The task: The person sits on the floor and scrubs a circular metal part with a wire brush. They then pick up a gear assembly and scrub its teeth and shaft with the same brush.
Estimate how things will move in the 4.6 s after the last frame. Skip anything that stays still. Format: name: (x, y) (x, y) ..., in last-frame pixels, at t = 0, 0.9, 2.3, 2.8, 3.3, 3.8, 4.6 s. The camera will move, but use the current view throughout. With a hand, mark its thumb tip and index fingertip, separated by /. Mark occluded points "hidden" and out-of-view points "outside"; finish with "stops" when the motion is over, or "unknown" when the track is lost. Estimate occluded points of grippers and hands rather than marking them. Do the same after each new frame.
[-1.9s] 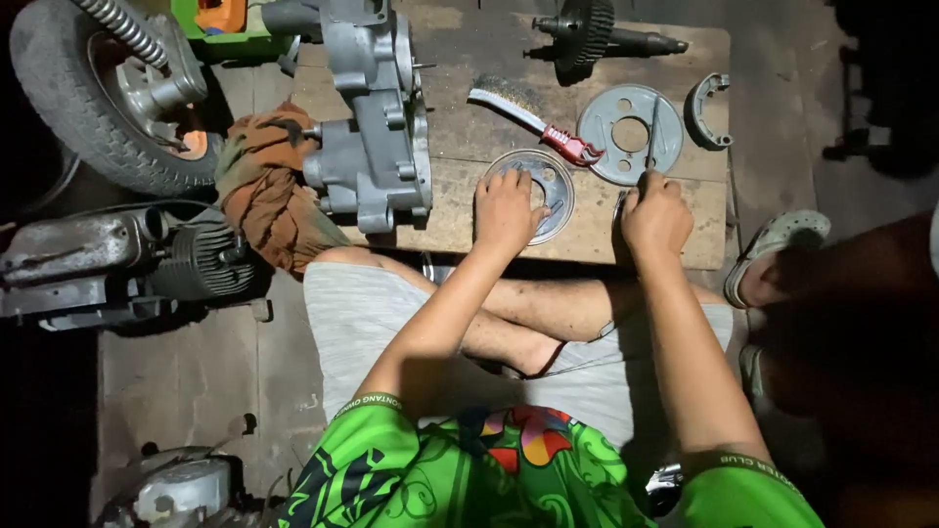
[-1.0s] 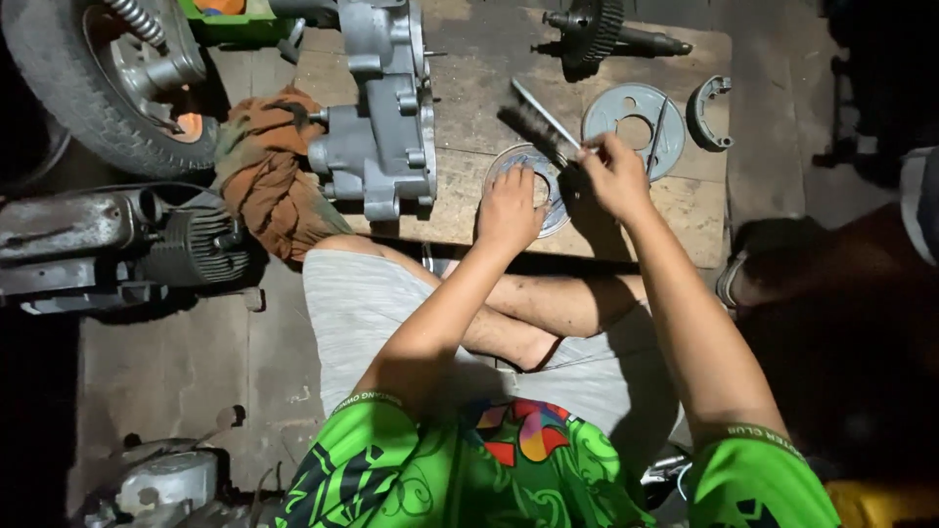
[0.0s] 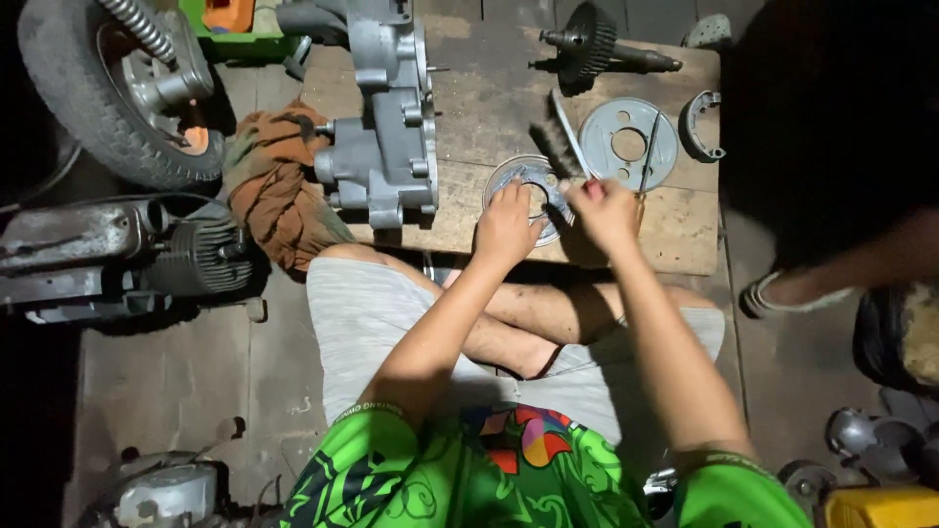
wire brush with red handle: (578, 155) (577, 190) (723, 102) (576, 200) (583, 202) (587, 205) (620, 180)
left hand: (543, 226)/(525, 195) (509, 188)/(499, 174) (472, 162)/(493, 200) (487, 172)/(521, 190) (496, 182)/(529, 203) (491, 174)/(508, 186) (534, 189)/(540, 173)
right hand: (569, 189)/(589, 193) (571, 218)/(575, 225) (700, 142)/(682, 165) (580, 221)/(597, 245) (589, 227)/(597, 235) (596, 228)/(603, 235) (620, 208)/(622, 203)

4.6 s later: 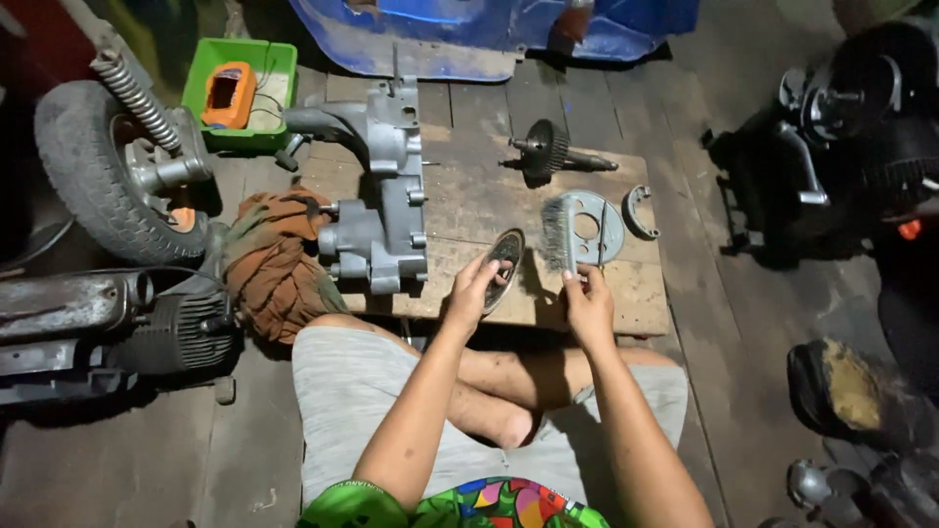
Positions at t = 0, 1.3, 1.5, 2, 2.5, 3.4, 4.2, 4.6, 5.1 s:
wire brush with red handle: (565, 252) (536, 249) (537, 243) (537, 233) (537, 231) (539, 228) (538, 245) stops
dirty round metal plate with raised rim: (502, 270) (508, 269) (513, 267) (515, 257) (518, 252) (518, 250) (525, 265) (525, 255) (514, 257)
left hand: (495, 263)/(499, 251) (502, 251)/(507, 246) (509, 252)/(509, 245) (512, 241)/(515, 251) (511, 237)/(512, 268) (507, 237)/(509, 265) (524, 249)/(521, 258) (519, 244)/(514, 252) (502, 243)/(506, 275)
right hand: (567, 276)/(569, 272) (540, 256)/(529, 271) (536, 252)/(526, 265) (530, 243)/(532, 264) (531, 241)/(531, 250) (530, 240)/(527, 262) (527, 253)/(521, 273) (531, 243)/(529, 260) (532, 251)/(528, 270)

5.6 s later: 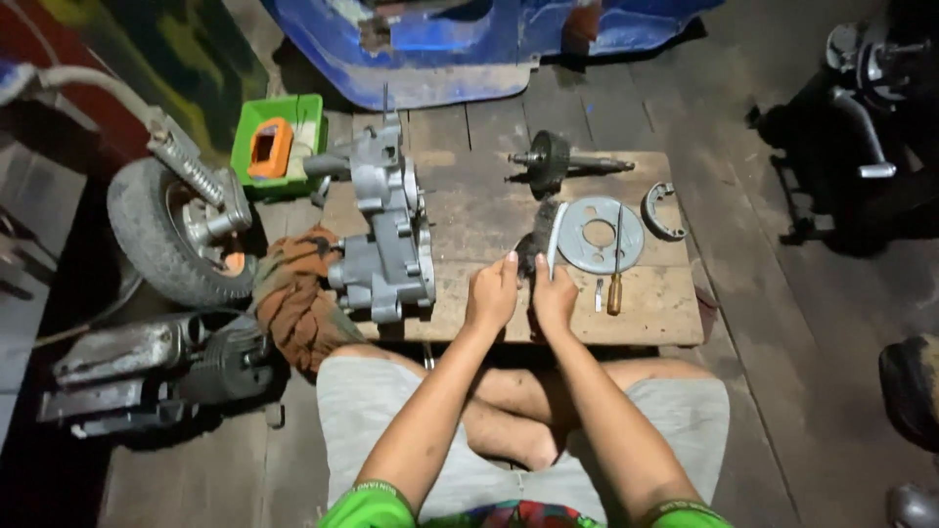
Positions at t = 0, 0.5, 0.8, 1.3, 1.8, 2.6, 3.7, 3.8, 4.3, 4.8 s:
wire brush with red handle: (549, 251) (544, 244) (565, 247) (562, 287) (534, 285) (548, 258) (549, 278) (544, 280) (539, 276) (547, 290)
dirty round metal plate with raised rim: (522, 267) (516, 270) (514, 266) (488, 280) (500, 301) (497, 288) (489, 287) (489, 284) (506, 298) (486, 287)
left hand: (511, 255)/(519, 276) (500, 259)/(511, 289) (501, 250)/(514, 279) (485, 295)/(493, 283) (462, 278)/(483, 284) (454, 270)/(480, 274) (453, 275)/(477, 274) (451, 274)/(478, 274) (469, 280)/(496, 286) (444, 278)/(479, 286)
right hand: (541, 258)/(541, 281) (536, 254)/(540, 271) (554, 265)/(555, 288) (560, 307)/(565, 329) (543, 302)/(560, 310) (557, 278)/(578, 287) (556, 295)/(566, 315) (548, 298)/(555, 321) (539, 295)/(550, 319) (554, 309)/(564, 335)

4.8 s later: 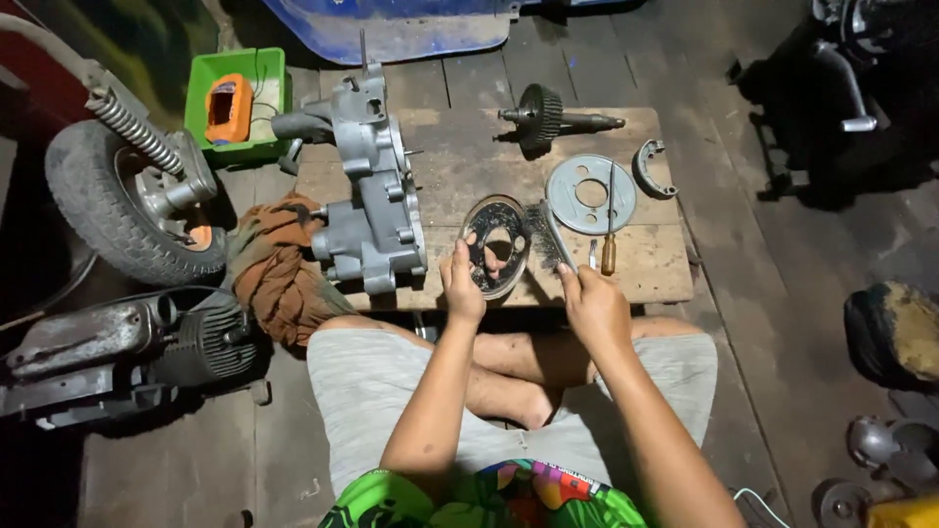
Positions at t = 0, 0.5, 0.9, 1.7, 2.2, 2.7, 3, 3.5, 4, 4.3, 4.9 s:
dirty round metal plate with raised rim: (496, 248) (514, 257) stops
left hand: (453, 239)/(489, 247) (485, 241)/(513, 270) (484, 242)/(517, 276) (481, 243)/(513, 276) (481, 243)/(514, 275) (480, 241)/(514, 275) (478, 242)/(512, 274) (480, 244)/(511, 277) (480, 252)/(511, 281) stops
right hand: (564, 269)/(573, 294) (562, 267)/(572, 290) (554, 271)/(567, 291) (560, 264)/(571, 282) (564, 263)/(578, 279) (546, 283)/(557, 294) (548, 275)/(559, 287) (549, 274)/(555, 293) (550, 276)/(557, 296) (544, 277)/(549, 298) (551, 273)/(552, 293)

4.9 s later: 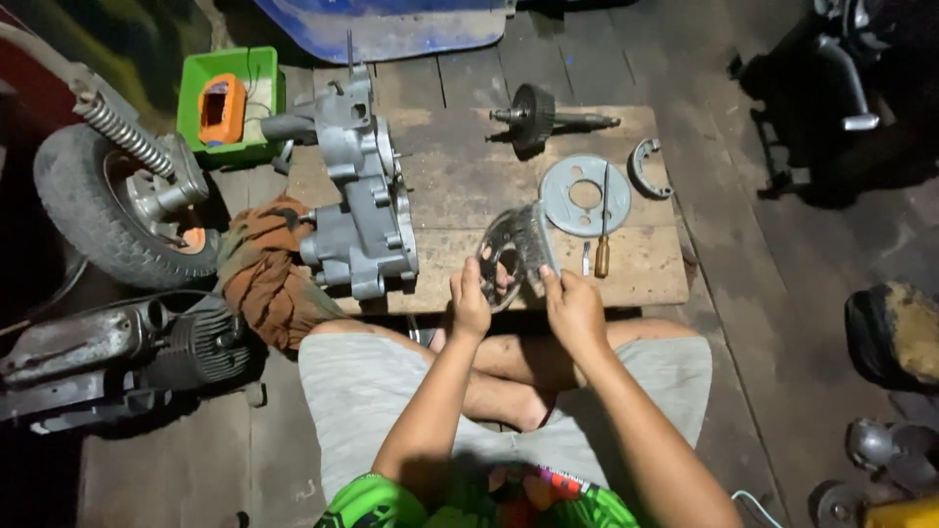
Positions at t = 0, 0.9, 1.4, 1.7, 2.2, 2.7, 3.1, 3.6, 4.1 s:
wire brush with red handle: (543, 252) (635, 243) (559, 259) (556, 258) (531, 271) (564, 258) (531, 254) (517, 254) (502, 242)
dirty round metal plate with raised rim: (508, 261) (498, 256) (509, 260) (511, 265) (502, 251) (484, 263) stops
left hand: (469, 255)/(503, 281) (418, 244)/(449, 277) (462, 257)/(507, 285) (484, 261)/(511, 296) (472, 256)/(491, 287) (521, 296)/(509, 262) (508, 305)/(477, 247) (508, 299)/(475, 250) (503, 297)/(475, 248)
right hand: (548, 275)/(549, 294) (644, 253)/(614, 285) (564, 279)/(569, 305) (559, 278)/(576, 308) (544, 298)/(553, 311) (570, 276)/(572, 287) (544, 274)/(541, 253) (542, 281)/(528, 250) (512, 270)/(513, 243)

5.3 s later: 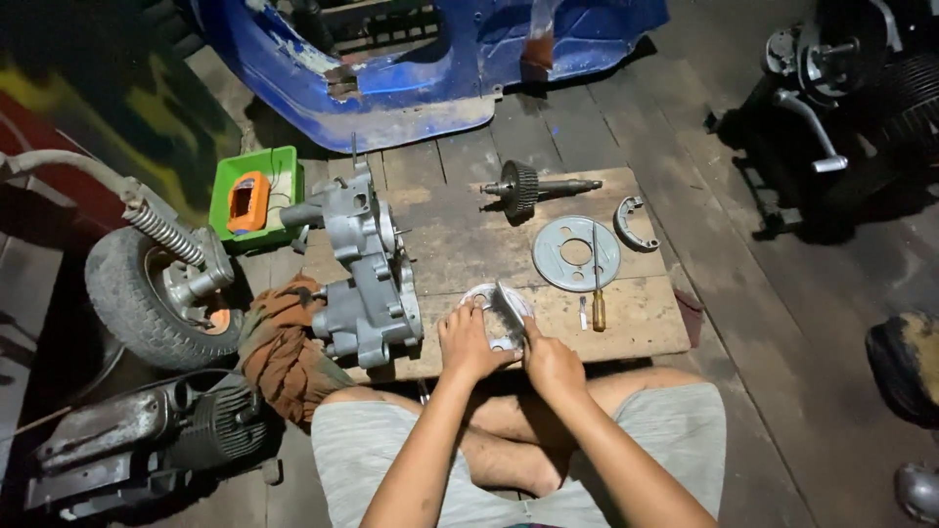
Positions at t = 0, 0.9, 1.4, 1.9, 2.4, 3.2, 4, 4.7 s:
wire brush with red handle: (515, 318) (524, 323) (517, 312) (507, 307) (498, 303) (518, 323) stops
right hand: (530, 345)/(527, 324) (536, 345)/(535, 325) (525, 337)/(527, 317) (517, 331)/(518, 312) (508, 324)/(508, 307) (535, 354)/(522, 317) (539, 366)/(531, 331) (536, 353)/(526, 319)

